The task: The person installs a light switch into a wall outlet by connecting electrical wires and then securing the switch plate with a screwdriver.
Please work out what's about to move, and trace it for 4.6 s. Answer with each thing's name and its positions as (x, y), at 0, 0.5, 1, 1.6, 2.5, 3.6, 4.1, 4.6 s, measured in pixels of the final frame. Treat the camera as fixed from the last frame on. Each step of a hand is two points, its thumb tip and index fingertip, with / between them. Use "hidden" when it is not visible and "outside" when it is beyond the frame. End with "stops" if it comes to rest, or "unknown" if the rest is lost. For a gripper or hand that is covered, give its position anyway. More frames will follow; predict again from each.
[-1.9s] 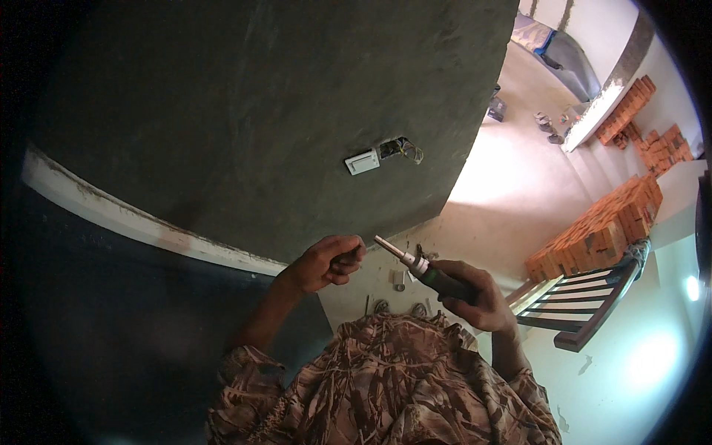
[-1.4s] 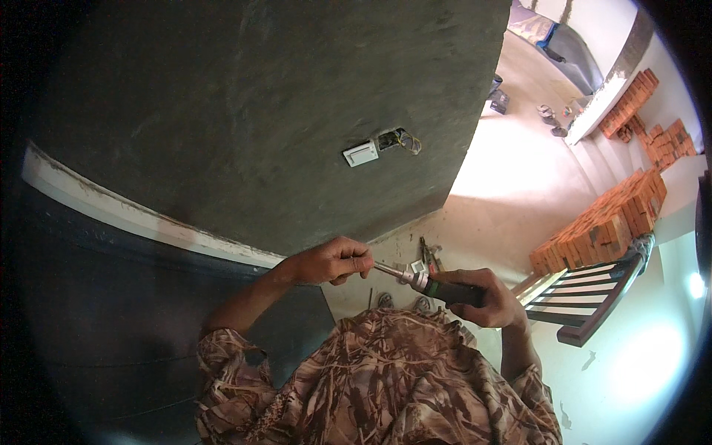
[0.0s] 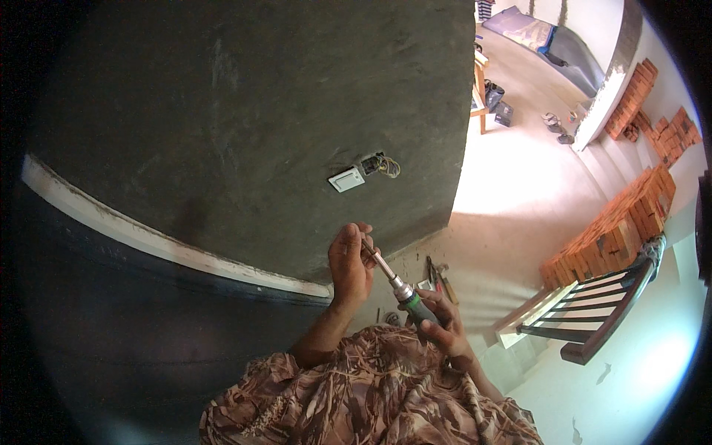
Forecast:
screwdriver with green and black handle: (409, 300) (409, 295) (402, 238) (385, 217) (390, 215) (388, 210) (398, 213) (392, 216)
left hand: (351, 226)/(366, 233) (361, 234)/(375, 242) (348, 185)/(368, 193) (344, 181)/(364, 190) (348, 186)/(364, 194) (349, 183)/(366, 195) stops
right hand: (423, 323)/(418, 294) (419, 314)/(417, 291) (408, 255)/(412, 239) (390, 231)/(394, 219) (395, 228)/(401, 216) (393, 224)/(397, 211) (404, 229)/(407, 214) (400, 234)/(403, 217)

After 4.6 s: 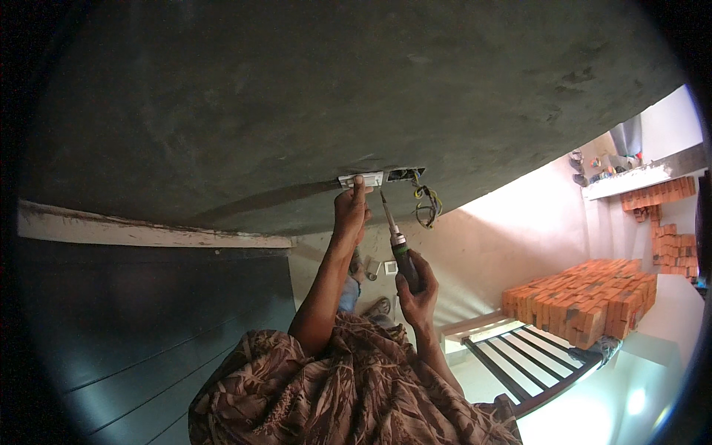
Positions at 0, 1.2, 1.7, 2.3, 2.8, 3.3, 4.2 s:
right hand: (402, 277)/(412, 254) (397, 277)/(407, 255) (397, 276)/(407, 254) (415, 274)/(397, 258) (418, 276)/(408, 263) (420, 280)/(419, 263) (428, 279)/(429, 260)

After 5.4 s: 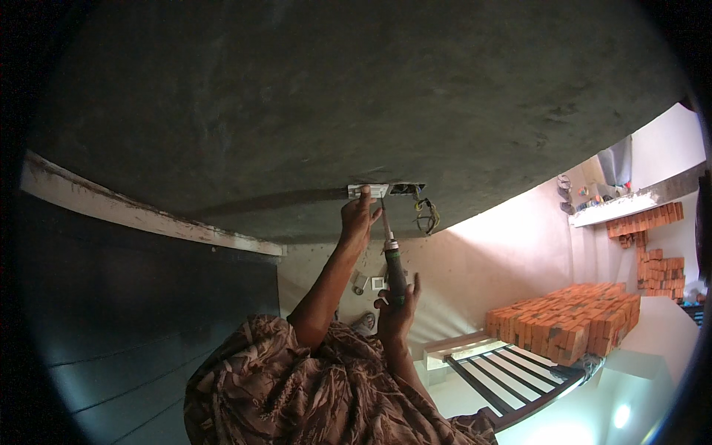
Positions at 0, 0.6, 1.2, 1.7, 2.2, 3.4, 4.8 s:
right hand: (417, 286)/(414, 271) (401, 288)/(409, 273) (394, 281)/(398, 272) (389, 278)/(397, 268) (402, 272)/(386, 267) (399, 249)/(380, 256) (391, 286)/(397, 272)

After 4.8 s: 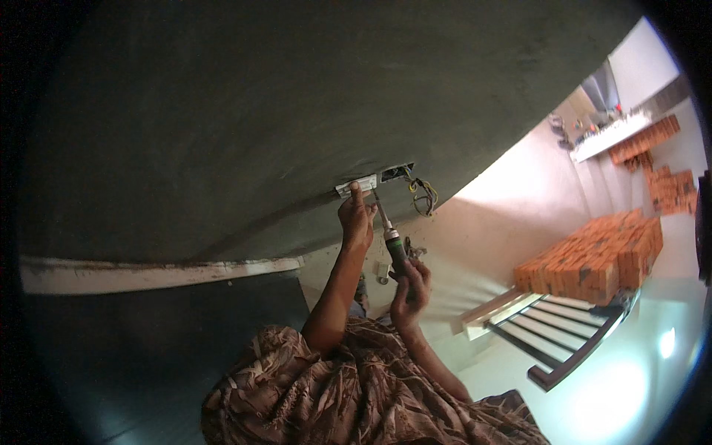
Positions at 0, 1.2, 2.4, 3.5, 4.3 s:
left hand: (351, 182)/(364, 189) (344, 181)/(351, 185) (355, 183)/(369, 192) (360, 181)/(374, 193) (359, 182)/(375, 194)
right hand: (406, 275)/(408, 259) (415, 270)/(395, 264) (409, 274)/(422, 255) (416, 271)/(412, 261) (407, 278)/(408, 262)

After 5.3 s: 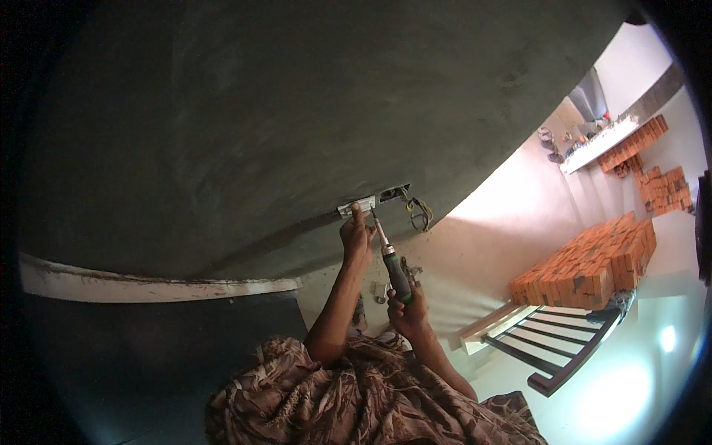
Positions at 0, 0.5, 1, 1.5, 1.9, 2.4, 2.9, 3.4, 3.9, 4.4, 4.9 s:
left hand: (354, 204)/(367, 212) (349, 203)/(356, 209) (343, 202)/(356, 208) (341, 200)/(355, 207) (342, 201)/(353, 206) (344, 202)/(360, 208) (347, 203)/(361, 208) stops
right hand: (414, 281)/(408, 271) (414, 282)/(397, 280) (410, 281)/(395, 281) (407, 286)/(399, 271) (414, 283)/(406, 273) (413, 280)/(397, 273) (416, 279)/(398, 280) (413, 281)/(402, 274) (418, 279)/(401, 273) (408, 284)/(399, 278) (415, 280)/(405, 268)

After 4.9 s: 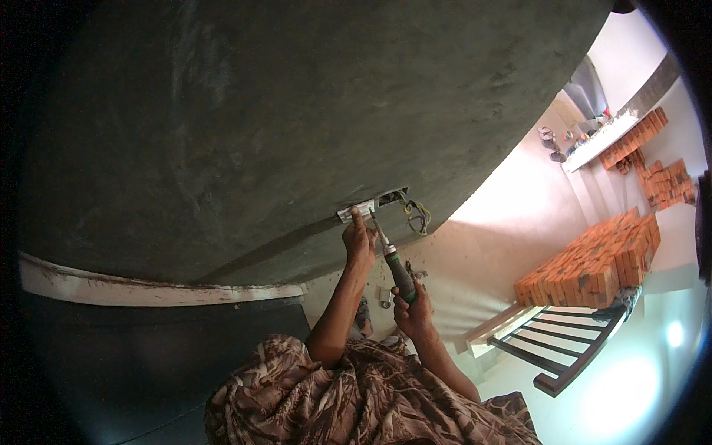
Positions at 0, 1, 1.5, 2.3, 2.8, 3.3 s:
screwdriver with green and black handle: (393, 258) (391, 258) (391, 258) (393, 253) (409, 317) (425, 353)
left hand: (353, 208)/(367, 215) (355, 208)/(368, 216) (353, 207)/(367, 217) (350, 204)/(366, 211) (343, 233)/(362, 238) (376, 307)/(382, 291)
right hand: (416, 281)/(406, 271) (410, 284)/(400, 272) (408, 277)/(402, 265) (411, 267)/(400, 262) (424, 329)/(414, 322) (445, 369)/(435, 352)

